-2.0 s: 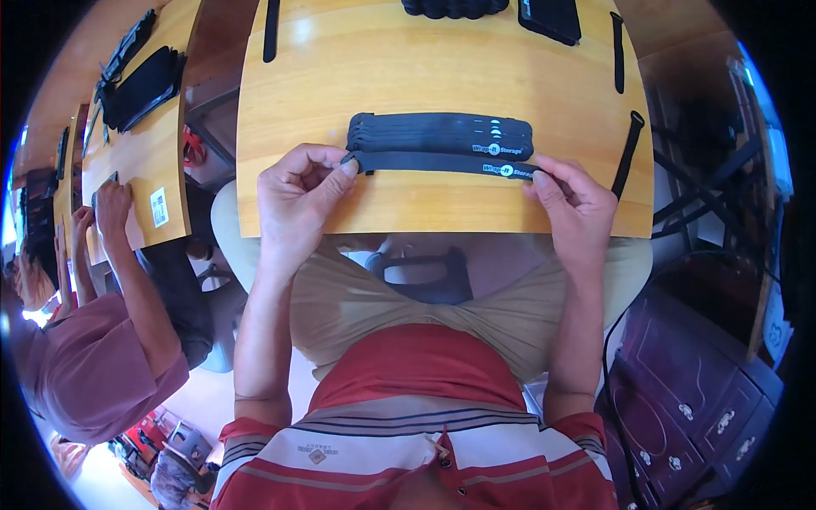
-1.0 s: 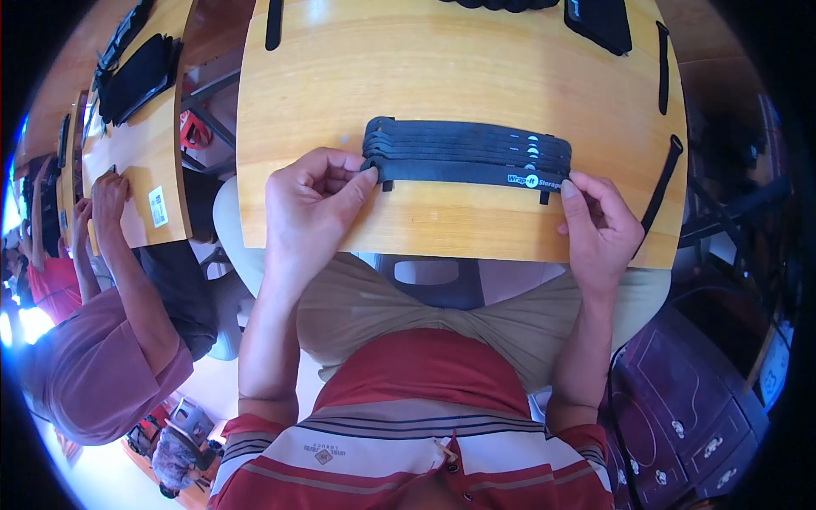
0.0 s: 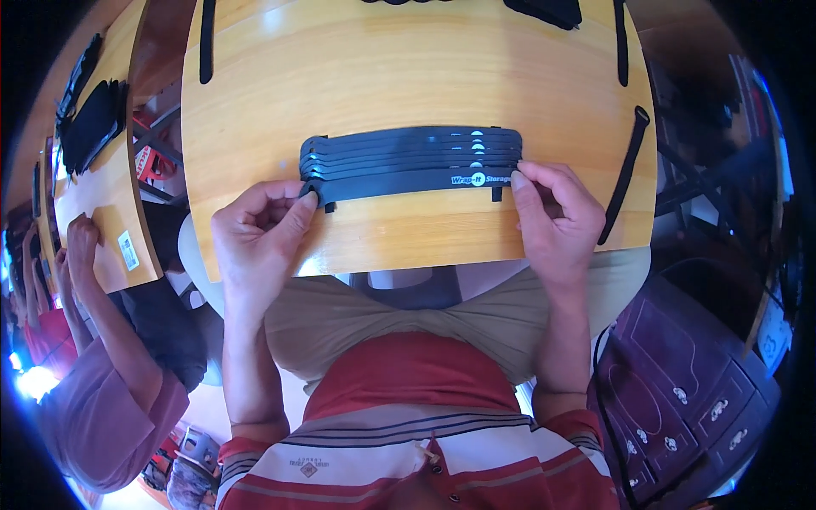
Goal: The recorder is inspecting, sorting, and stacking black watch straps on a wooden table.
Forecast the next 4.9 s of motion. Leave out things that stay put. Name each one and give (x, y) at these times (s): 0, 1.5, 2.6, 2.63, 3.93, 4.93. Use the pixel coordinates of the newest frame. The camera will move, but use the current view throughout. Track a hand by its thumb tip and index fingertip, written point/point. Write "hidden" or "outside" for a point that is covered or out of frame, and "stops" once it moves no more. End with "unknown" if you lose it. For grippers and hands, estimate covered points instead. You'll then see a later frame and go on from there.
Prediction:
right hand: (519, 179)/(521, 167) (518, 177)/(518, 164) (515, 174)/(528, 182) (515, 175)/(528, 182) (516, 172)/(534, 188) (514, 171)/(532, 179)

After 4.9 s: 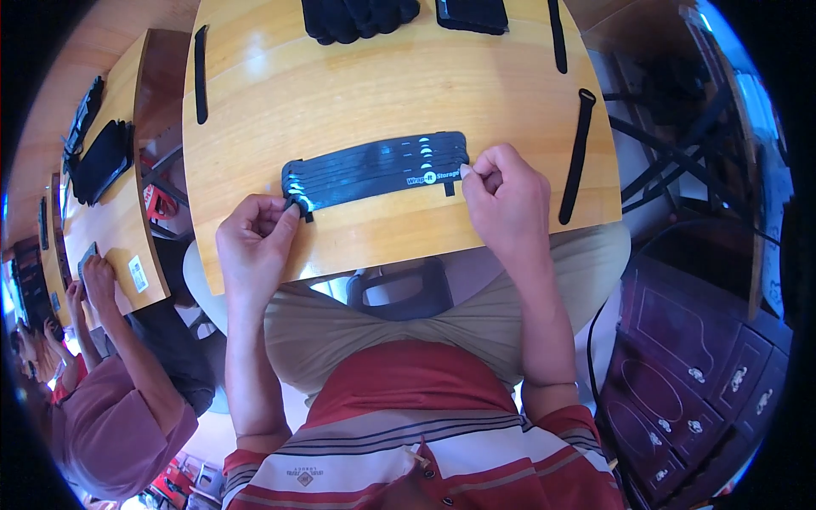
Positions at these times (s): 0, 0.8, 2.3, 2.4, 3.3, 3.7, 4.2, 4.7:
black logo strap: (200, 74) (200, 74) (200, 74) (200, 74) (197, 74) (216, 194) (295, 349) (377, 311)
left hand: (294, 209)/(287, 208) (367, 239)/(346, 186) (302, 226)/(281, 196) (301, 225)/(281, 196) (198, 109)/(187, 112) (243, 215)/(237, 226) (295, 367)/(281, 303) (329, 315)/(333, 304)
right hand: (469, 170)/(486, 174) (411, 217)/(422, 176) (444, 227)/(439, 180) (446, 227)/(438, 180) (439, 226)/(439, 185) (362, 269)/(349, 244) (345, 359)/(326, 361) (451, 278)/(449, 262)

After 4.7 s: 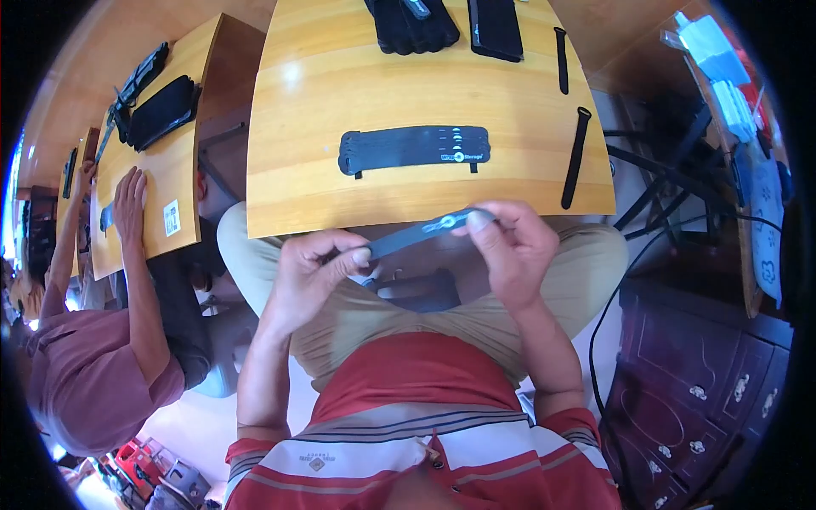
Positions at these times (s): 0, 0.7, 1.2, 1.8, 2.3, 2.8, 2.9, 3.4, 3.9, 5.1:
black logo strap: (414, 235) (412, 163) (406, 159) (405, 156) (411, 152) (418, 151) stops
left hand: (364, 254)/(367, 249) (345, 188)/(345, 178) (345, 181)/(344, 174) (344, 179)/(341, 178) stops
right hand: (475, 220)/(473, 209) (491, 170)/(494, 164) (491, 170)/(494, 164) (493, 171)/(495, 164) (491, 169)/(492, 161) (488, 170)/(498, 168) stops

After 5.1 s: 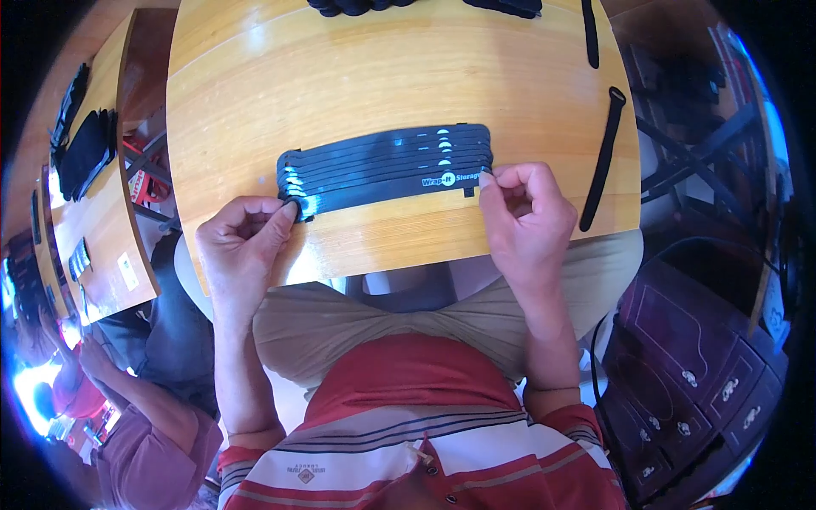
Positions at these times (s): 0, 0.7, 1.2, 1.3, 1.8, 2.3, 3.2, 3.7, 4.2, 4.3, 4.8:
black logo strap: (604, 159) (604, 159) (604, 159) (604, 159) (604, 159) (604, 159) (604, 159) (604, 159) (487, 318) (462, 290) (391, 202)
left hand: (290, 210)/(284, 207) (291, 206)/(286, 205) (290, 205)/(282, 206) (292, 202)/(283, 206) (296, 203)/(288, 207) (290, 217)/(283, 205) (331, 244)/(282, 185) (346, 289)/(316, 269) (443, 363)/(451, 344) (406, 344)/(409, 319) (309, 253)/(311, 235)
right hand: (487, 177)/(501, 185) (487, 180)/(498, 184) (486, 181)/(490, 176) (489, 181)/(493, 174) (491, 181)/(495, 172) (491, 184)/(492, 172) (457, 225)/(489, 170) (572, 258)/(584, 238) (552, 355)/(561, 344) (558, 316)/(567, 301) (505, 206)/(502, 187)

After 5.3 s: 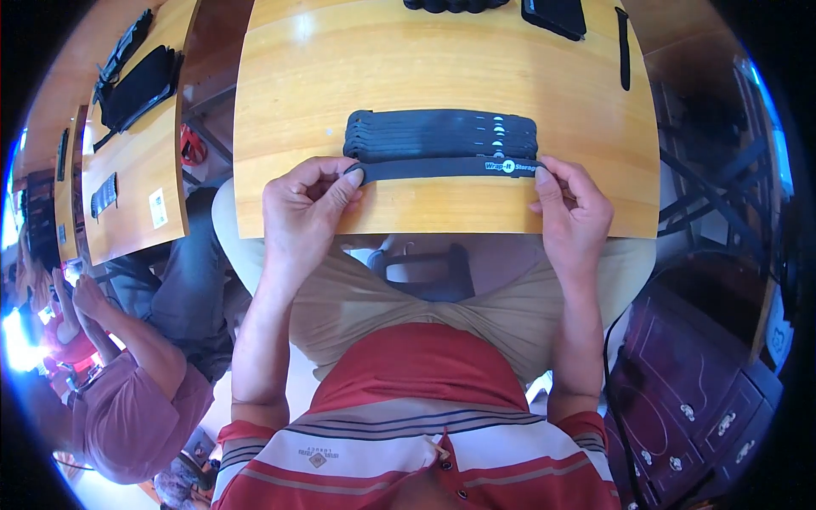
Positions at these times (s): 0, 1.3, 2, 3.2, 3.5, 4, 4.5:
right hand: (538, 171)/(540, 162) (537, 173)/(539, 168) (536, 174)/(541, 172) (531, 173)/(549, 183) stops

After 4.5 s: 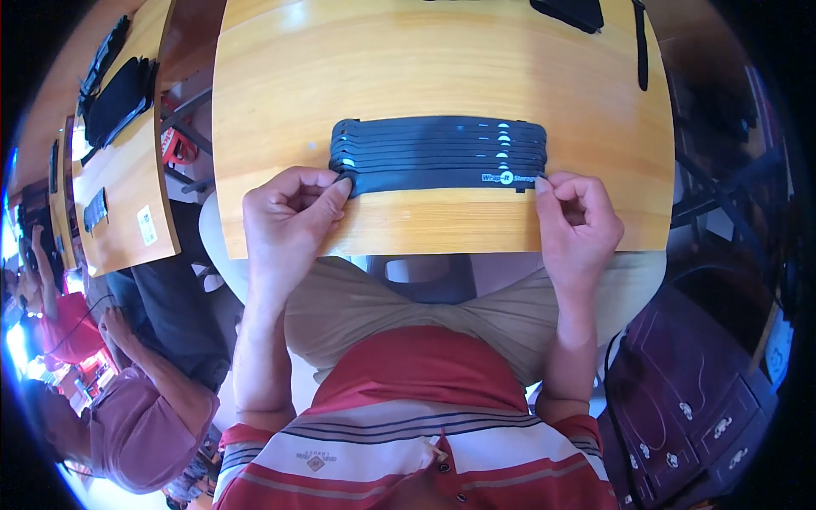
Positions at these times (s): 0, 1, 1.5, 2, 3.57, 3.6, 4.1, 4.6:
black logo strap: (641, 45) (641, 45) (641, 45) (641, 45) (464, 286) (458, 281) (430, 211) (434, 194)
left hand: (344, 183)/(339, 184) (337, 191)/(327, 166) (419, 240)/(404, 169) (342, 221)/(303, 163) (408, 316)/(409, 289) (398, 305)/(402, 287) (349, 229)/(348, 211) (344, 212)/(346, 187)
right hand: (543, 184)/(558, 197) (546, 178)/(553, 184) (447, 228)/(465, 166) (584, 170)/(600, 155) (558, 268)/(563, 265) (557, 260)/(562, 256) (532, 211)/(535, 201) (538, 200)/(533, 188)

